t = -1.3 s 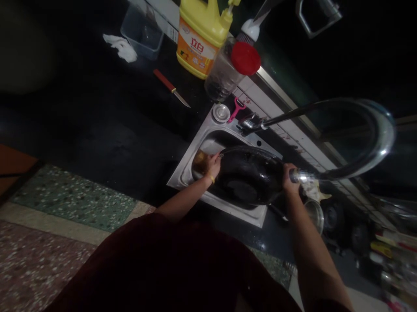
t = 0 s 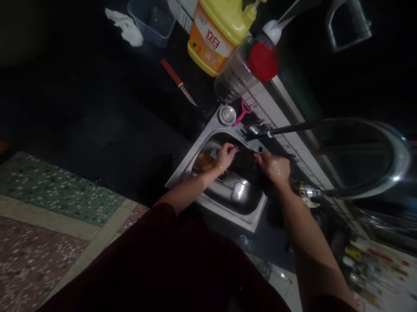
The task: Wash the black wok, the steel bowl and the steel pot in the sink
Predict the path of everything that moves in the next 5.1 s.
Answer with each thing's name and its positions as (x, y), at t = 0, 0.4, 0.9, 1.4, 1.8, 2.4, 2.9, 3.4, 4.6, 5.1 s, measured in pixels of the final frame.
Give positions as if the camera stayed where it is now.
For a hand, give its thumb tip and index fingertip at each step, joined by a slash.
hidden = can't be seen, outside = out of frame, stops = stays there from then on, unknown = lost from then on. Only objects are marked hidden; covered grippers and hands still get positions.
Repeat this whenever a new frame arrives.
black wok: (249, 168) (255, 162) (243, 183) (311, 202) (289, 197) (311, 233) (314, 227) (318, 220) (320, 220) (313, 224)
left hand: (234, 149)/(234, 148) (235, 142)/(235, 141) (224, 141)/(229, 143) (401, 86)/(398, 98) (372, 156)/(356, 152) (373, 216)/(361, 206) (363, 222)/(372, 204) (345, 177)/(311, 175) (357, 190)/(319, 182) (362, 190)/(319, 178)
right hand: (256, 156)/(264, 159) (268, 144)/(275, 152) (259, 188)/(264, 197) (411, 250)/(355, 226) (354, 245)/(316, 236) (370, 232)/(339, 218) (378, 221)/(339, 206) (366, 223)/(370, 203) (364, 223)/(346, 212) (359, 214)/(344, 206)

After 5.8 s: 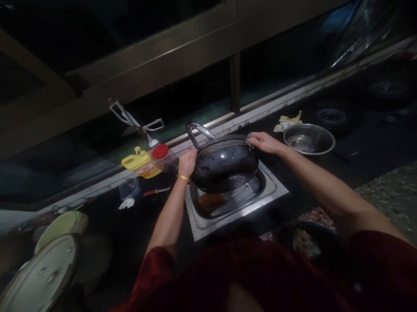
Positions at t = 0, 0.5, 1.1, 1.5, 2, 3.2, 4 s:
black wok: (225, 163) (225, 165) (226, 160) (237, 169) (237, 172) (246, 168) (253, 159)
left hand: (195, 149)/(194, 160) (197, 150)/(195, 162) (203, 147)/(203, 157) (214, 155)/(216, 166) (214, 154)/(213, 166) unknown
right hand: (242, 138)/(241, 143) (239, 139)/(244, 146) (237, 139)/(239, 142) (239, 146)/(244, 148) (259, 155)/(264, 154) (237, 151)/(239, 148) (281, 132)/(288, 132)

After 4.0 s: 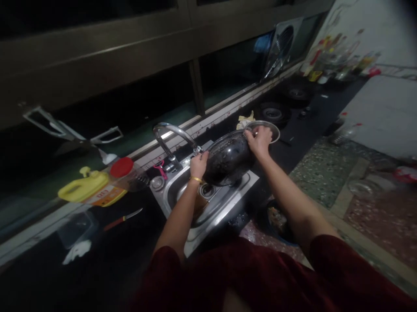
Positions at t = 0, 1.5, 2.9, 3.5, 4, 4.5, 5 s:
black wok: (229, 157) (233, 150) (223, 151) stops
right hand: (247, 130)/(252, 129) (223, 145)/(217, 145) (222, 126)/(215, 124) (226, 126)/(223, 128) (229, 133)/(225, 129) (229, 137)/(221, 132) (230, 135)/(221, 128)

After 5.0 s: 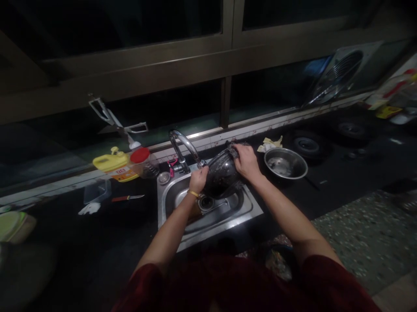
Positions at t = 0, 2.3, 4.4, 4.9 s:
black wok: (223, 172) (227, 161) (230, 169) (229, 167)
right hand: (237, 157)/(230, 147) (219, 165)/(210, 161) (230, 166)/(226, 158) (229, 167)/(225, 159)

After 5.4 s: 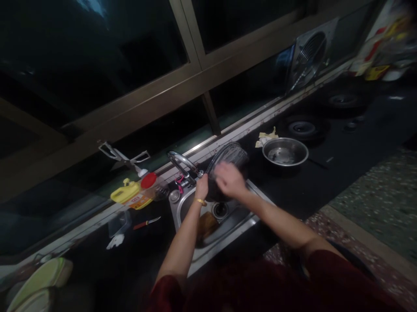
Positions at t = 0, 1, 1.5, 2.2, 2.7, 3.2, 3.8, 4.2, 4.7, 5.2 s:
black wok: (227, 168) (224, 168) (225, 165) (222, 165) (224, 168) (230, 179) (208, 217) (195, 233) (188, 229) (186, 233)
left hand: (206, 176)/(209, 181) (207, 174)/(210, 181) (206, 173)/(210, 180) (205, 171)/(211, 179) (205, 171)/(209, 179) (212, 187)/(214, 194) (186, 222)/(188, 235) (163, 245)/(168, 257) (153, 239)/(158, 249) (155, 239)/(161, 247)
right hand: (221, 176)/(216, 169) (224, 164)/(219, 160) (220, 179)/(215, 174) (223, 178)/(217, 170) (235, 150)/(231, 145) (233, 158)/(228, 152) (202, 187)/(194, 181) (190, 213)/(179, 207) (190, 197)/(183, 192) (182, 203)/(179, 203)

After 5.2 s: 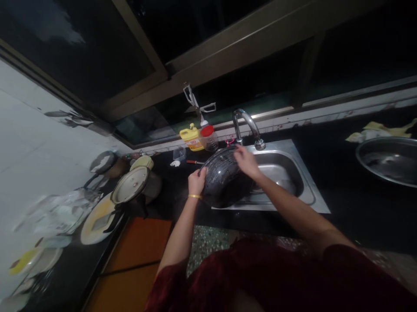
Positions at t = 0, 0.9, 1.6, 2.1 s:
right hand: (232, 154)/(229, 153) (224, 154)/(225, 158) (222, 154)/(223, 158) (225, 153)/(226, 156)

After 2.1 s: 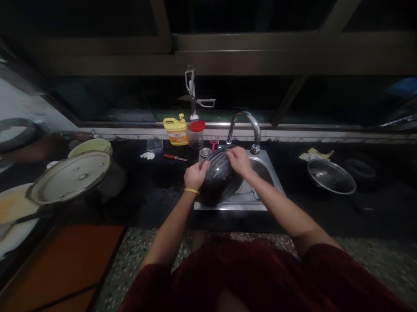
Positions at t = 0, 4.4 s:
black wok: (220, 176) (224, 167)
left hand: (207, 162)/(203, 170) (214, 143)/(206, 152)

